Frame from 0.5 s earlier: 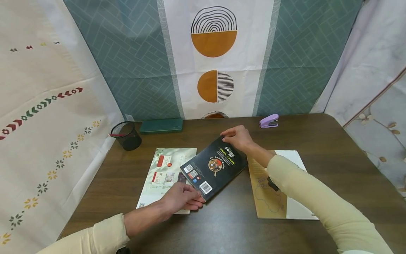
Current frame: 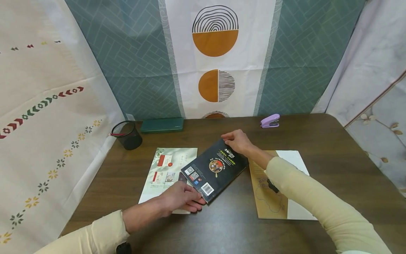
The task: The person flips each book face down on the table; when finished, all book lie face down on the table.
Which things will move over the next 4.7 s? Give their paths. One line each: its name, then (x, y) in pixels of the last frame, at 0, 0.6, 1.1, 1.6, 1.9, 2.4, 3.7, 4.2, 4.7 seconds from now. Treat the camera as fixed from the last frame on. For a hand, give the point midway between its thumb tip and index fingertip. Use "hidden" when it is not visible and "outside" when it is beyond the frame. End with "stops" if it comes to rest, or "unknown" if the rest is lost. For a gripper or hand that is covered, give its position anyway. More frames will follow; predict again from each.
left hand: (200, 199) (193, 189) (188, 163) (192, 170) (194, 171) (195, 172) (197, 177) (198, 178) (199, 182)
right hand: (222, 139) (223, 142) (230, 148) (237, 159) stops

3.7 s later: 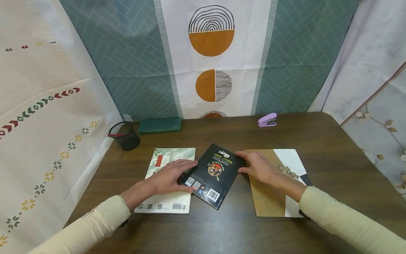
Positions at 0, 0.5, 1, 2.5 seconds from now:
black paperback book: (214, 174) (214, 175) (215, 176) (219, 183)
left hand: (195, 177) (196, 178) (197, 182) (200, 191)

